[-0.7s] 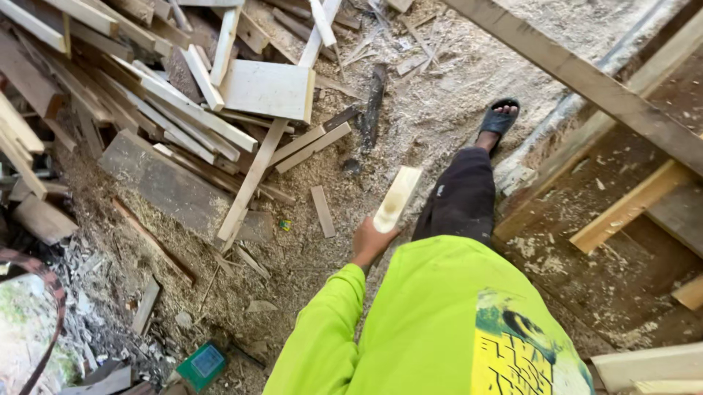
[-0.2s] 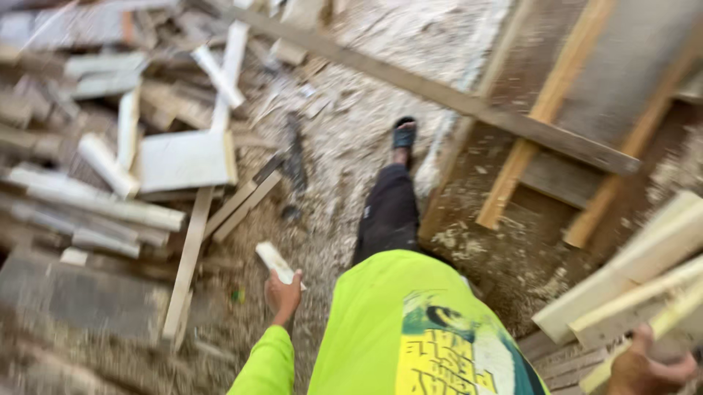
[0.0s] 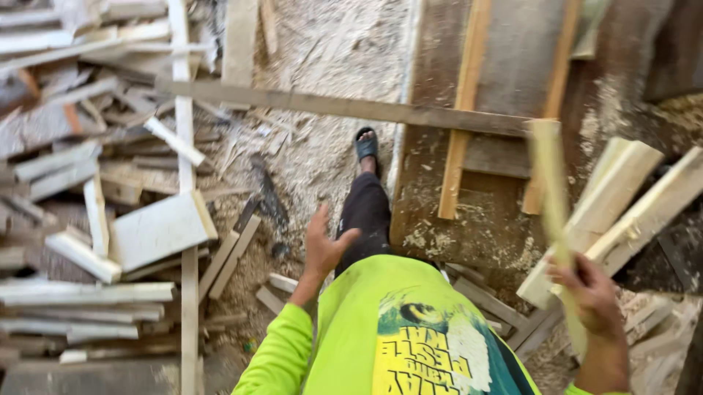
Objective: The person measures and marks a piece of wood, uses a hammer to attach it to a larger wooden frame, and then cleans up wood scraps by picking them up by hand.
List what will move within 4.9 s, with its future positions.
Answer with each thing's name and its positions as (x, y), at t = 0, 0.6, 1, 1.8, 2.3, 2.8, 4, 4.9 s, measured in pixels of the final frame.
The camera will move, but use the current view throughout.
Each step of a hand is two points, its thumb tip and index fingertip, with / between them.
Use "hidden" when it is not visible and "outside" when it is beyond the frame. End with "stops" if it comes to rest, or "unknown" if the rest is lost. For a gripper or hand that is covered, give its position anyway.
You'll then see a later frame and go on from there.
pale wooden plank with a knot: (558, 233) (490, 174) (480, 139) (497, 91) (499, 65) (497, 56) (496, 51) (478, 105)
wooden saw sled with long fence: (504, 110) (504, 110) (504, 110) (512, 69) (517, 42) (521, 30) (527, 20) (515, 64)
left hand: (354, 235)/(324, 207) (401, 150)/(403, 159) (396, 129)/(396, 134) (481, 110)/(498, 69) (481, 80)/(496, 45) (481, 71)/(498, 34) (478, 70)/(495, 32) (472, 122)/(483, 87)
right hand: (564, 267)/(555, 253) (500, 198)/(516, 156) (486, 152)/(498, 117) (503, 106)/(510, 71) (502, 80)/(510, 45) (499, 73)/(509, 37) (501, 68)/(510, 32) (500, 115)/(499, 86)

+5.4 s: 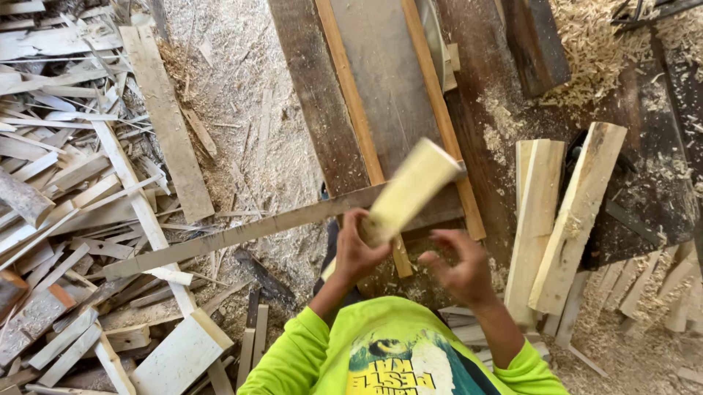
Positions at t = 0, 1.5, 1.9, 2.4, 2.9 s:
pale wooden plank with a knot: (393, 208) (416, 180) (422, 178) (408, 137) (401, 123)
wooden saw sled with long fence: (409, 179) (409, 179) (409, 179) (408, 144) (402, 130)
left hand: (390, 241)/(371, 217) (373, 209)/(362, 176) (411, 219)/(413, 179) (399, 177)/(402, 137) (394, 162)/(396, 123)
right hand: (422, 259)/(438, 233) (487, 160)/(491, 157) (487, 165)/(500, 152) (412, 170)/(408, 137) (405, 154)/(401, 123)

